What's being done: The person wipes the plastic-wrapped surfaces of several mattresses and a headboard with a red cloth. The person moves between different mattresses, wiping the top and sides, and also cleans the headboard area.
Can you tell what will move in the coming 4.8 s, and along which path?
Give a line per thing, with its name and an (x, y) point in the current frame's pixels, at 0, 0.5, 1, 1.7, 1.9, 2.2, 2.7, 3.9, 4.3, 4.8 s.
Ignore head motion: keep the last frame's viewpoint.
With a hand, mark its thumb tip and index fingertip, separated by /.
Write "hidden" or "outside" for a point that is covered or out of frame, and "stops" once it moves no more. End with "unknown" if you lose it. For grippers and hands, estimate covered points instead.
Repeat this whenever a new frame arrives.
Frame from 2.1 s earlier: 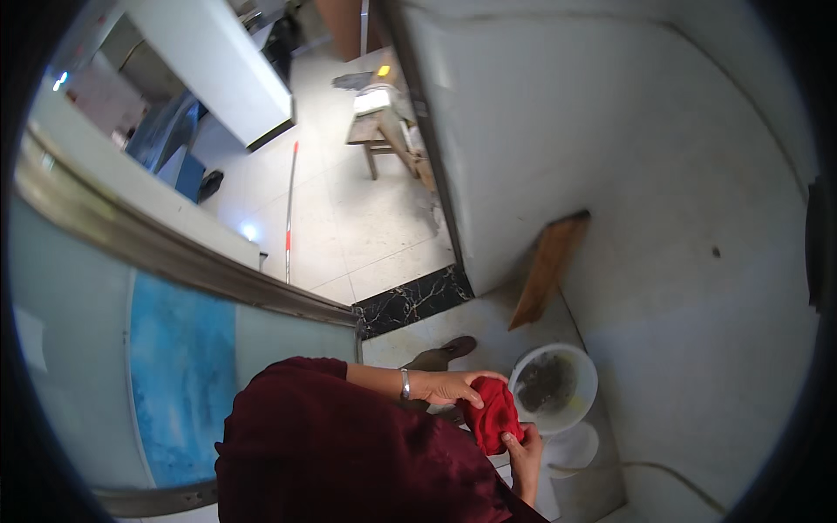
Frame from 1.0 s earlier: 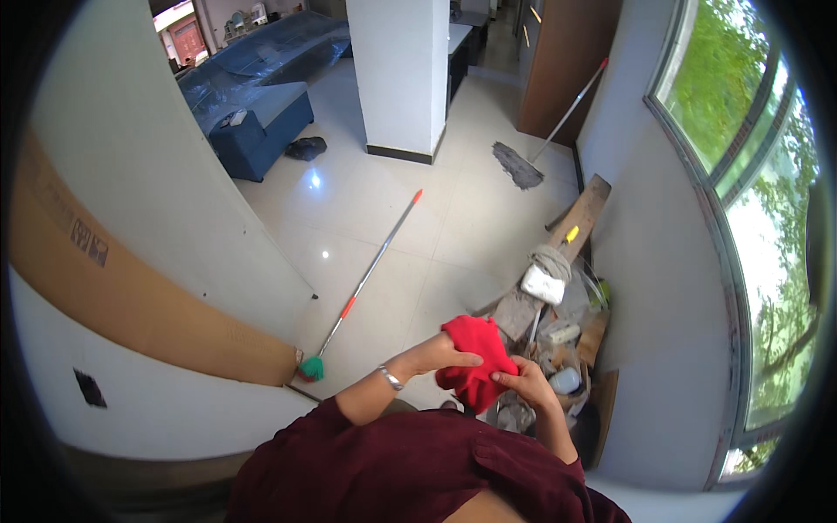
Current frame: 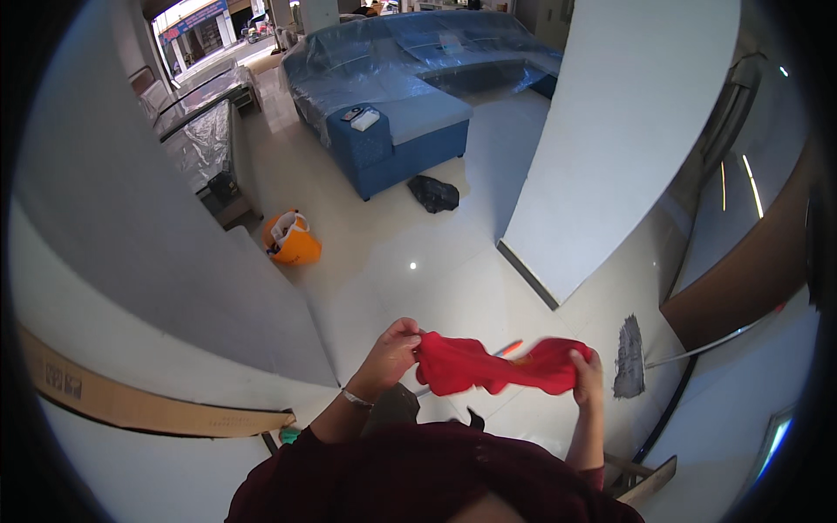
red cloth: (501, 367) (419, 220) (361, 144) (295, 114) (289, 110) (282, 103) (243, 81) (160, 239) (134, 217) (119, 293)
left hand: (418, 338)/(417, 332) (400, 182)/(400, 174) (338, 144)/(340, 141) (287, 112)/(290, 117) (280, 105)/(285, 112) (258, 125)/(260, 130) (234, 168)/(236, 174) (155, 230)/(160, 233) (130, 250)/(133, 254) (117, 288)/(120, 290)
right hand: (574, 350)/(575, 345) (444, 232)/(423, 246) (374, 139)/(373, 139) (297, 110)/(299, 108) (292, 108)/(291, 107) (280, 96)/(280, 97) (240, 86)/(246, 81) (167, 226)/(166, 230) (141, 212)/(141, 211) (124, 278)/(124, 280)

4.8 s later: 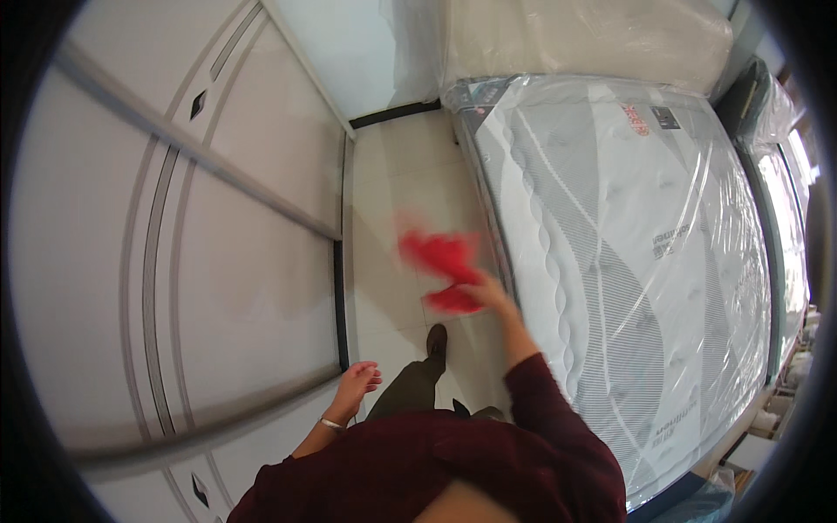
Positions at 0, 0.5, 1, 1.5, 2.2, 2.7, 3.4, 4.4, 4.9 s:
red cloth: (442, 261) (691, 219) (448, 208) (695, 183) outside (693, 30) (472, 109) (633, 257) (680, 192)
left hand: (376, 362)/(381, 361) (396, 268)/(401, 272) (426, 165)/(430, 173) (450, 40)/(448, 40) outside outside outside (526, 111)/(529, 110) (589, 167)/(599, 157)
right hand: (478, 284)/(481, 272) (686, 221)/(699, 230) (477, 195)/(473, 188) (689, 196)/(696, 202) outside (696, 38)/(701, 43) (491, 124)/(481, 120) (612, 251)/(615, 261) (676, 237)/(674, 242)

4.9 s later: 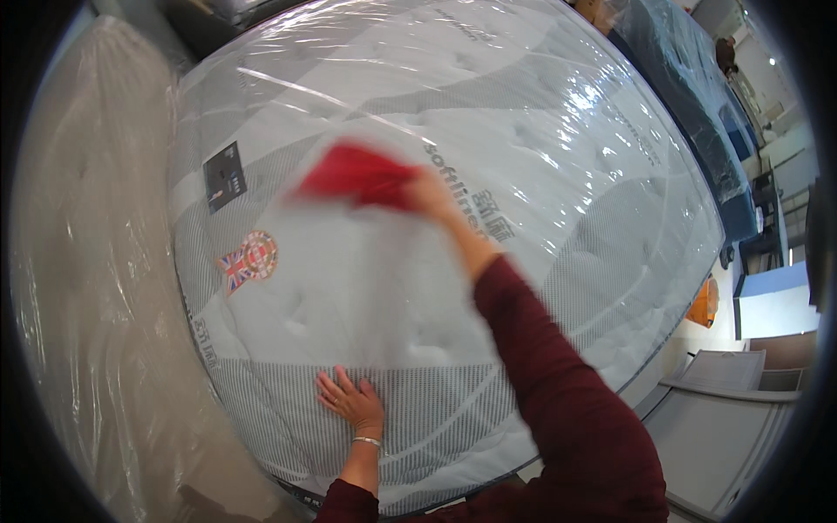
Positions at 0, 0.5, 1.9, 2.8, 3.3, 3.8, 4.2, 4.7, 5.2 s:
red cloth: (358, 179) (630, 506) (668, 378) (673, 220) (746, 244) (668, 268) (647, 106) (684, 86) (672, 173)
left hand: (376, 374)/(352, 358) (351, 375)/(328, 361) (664, 385)/(655, 380) (681, 246)/(677, 245) (745, 236)/(740, 232) (670, 256)/(661, 263) (654, 109)/(647, 107) (682, 86)/(675, 86) (665, 161)/(663, 172)
right hand: (442, 192)/(446, 191) (660, 469)/(659, 468) (664, 412)/(670, 393) (706, 409)/(702, 411) (721, 361)/(717, 363) (745, 277)/(742, 279) (743, 222)/(741, 228) (712, 149)/(712, 152) (672, 69)/(670, 70)

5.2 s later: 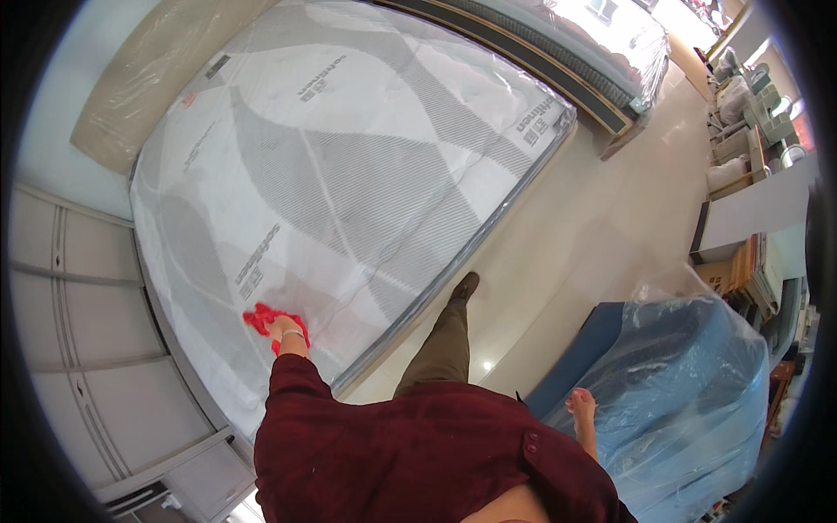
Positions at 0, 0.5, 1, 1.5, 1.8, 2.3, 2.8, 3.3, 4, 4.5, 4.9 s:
red cloth: (268, 320) (454, 152) (594, 180) (417, 177) (499, 82) (609, 71) (554, 33) (426, 172) outside (390, 31) outside
left hand: (277, 310)/(269, 309) (483, 171)/(477, 166) (583, 166)/(580, 165) (423, 156)/(414, 163) (520, 98)/(513, 97) (603, 58)/(598, 61) (537, 34)/(529, 41) (419, 160)/(415, 172) outside (413, 55)/(413, 66) (382, 46)/(382, 58)
right hand: (573, 394)/(571, 391) (595, 371)/(593, 371) (629, 324)/(627, 326) (666, 197)/(664, 200) (663, 161)/(662, 165) (605, 63)/(601, 71) (546, 6)/(545, 9) (523, 18)/(526, 22) outside (407, 21)/(405, 23) outside

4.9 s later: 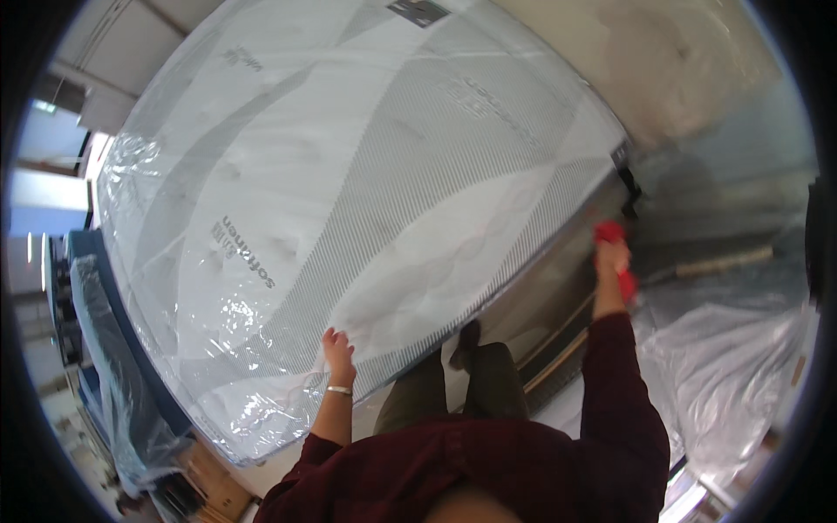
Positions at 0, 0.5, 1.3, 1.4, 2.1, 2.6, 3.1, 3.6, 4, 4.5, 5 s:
red cloth: (616, 255) (377, 247) (480, 160) (372, 136) (575, 225) (587, 76) (629, 291) (546, 196) (513, 222) (422, 369) (634, 143)
left hand: (346, 331)/(334, 324) (394, 325)/(368, 303) (406, 316)/(378, 303) (409, 315)/(384, 302) (405, 315)/(384, 299) (451, 306)/(439, 280) (449, 309)/(439, 285) (448, 302)/(440, 282) (427, 339)/(424, 328) (366, 350)/(354, 341) (397, 354)/(387, 344)
right hand: (598, 245)/(606, 246) (400, 249)/(401, 248) (501, 179)/(499, 144) (396, 149)/(385, 118) (580, 250)/(579, 238) (603, 106)/(598, 84) (629, 268)/(625, 261) (538, 230)/(540, 220) (525, 217)/(526, 203) (424, 347)/(413, 341) (622, 139)/(628, 142)

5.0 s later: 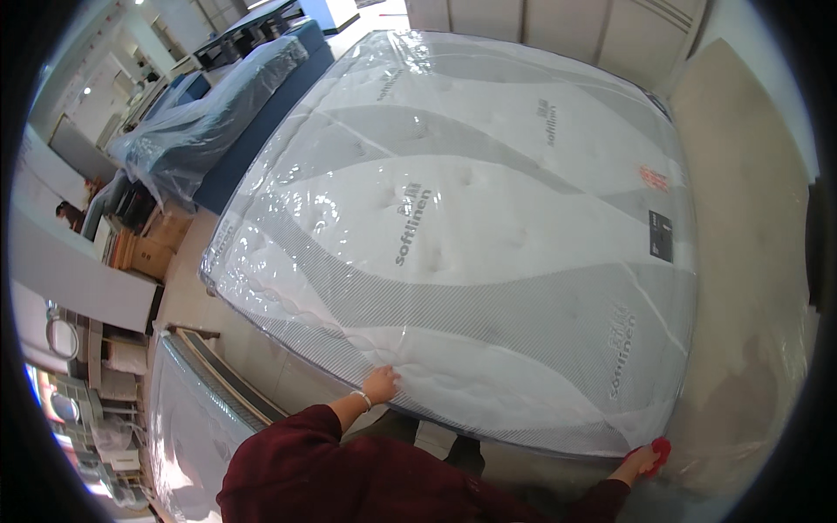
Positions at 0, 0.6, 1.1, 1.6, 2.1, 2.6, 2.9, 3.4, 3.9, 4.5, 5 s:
red cloth: (657, 455) (388, 413) (645, 358) (497, 189) (284, 233) (518, 144) (321, 109) (251, 255) (487, 305) (522, 473) (638, 398)
left hand: (399, 386)/(401, 373) (334, 386)/(327, 374) (322, 339)/(311, 324) (311, 259)/(303, 245) (315, 268)/(310, 256) (323, 278)/(317, 267) (325, 284)/(320, 274) (323, 286)/(314, 279) (300, 254)/(294, 243) (381, 296)/(379, 272) (559, 279)/(557, 254)
right hand: (654, 445)/(655, 450) (401, 414)/(389, 406) (639, 355)/(650, 358) (471, 182)/(477, 178) (303, 233)/(298, 231) (496, 132)/(507, 139) (315, 123)/(316, 127) (265, 264)/(266, 265) (461, 333)/(463, 326) (520, 494)/(536, 490) (653, 400)/(662, 389)

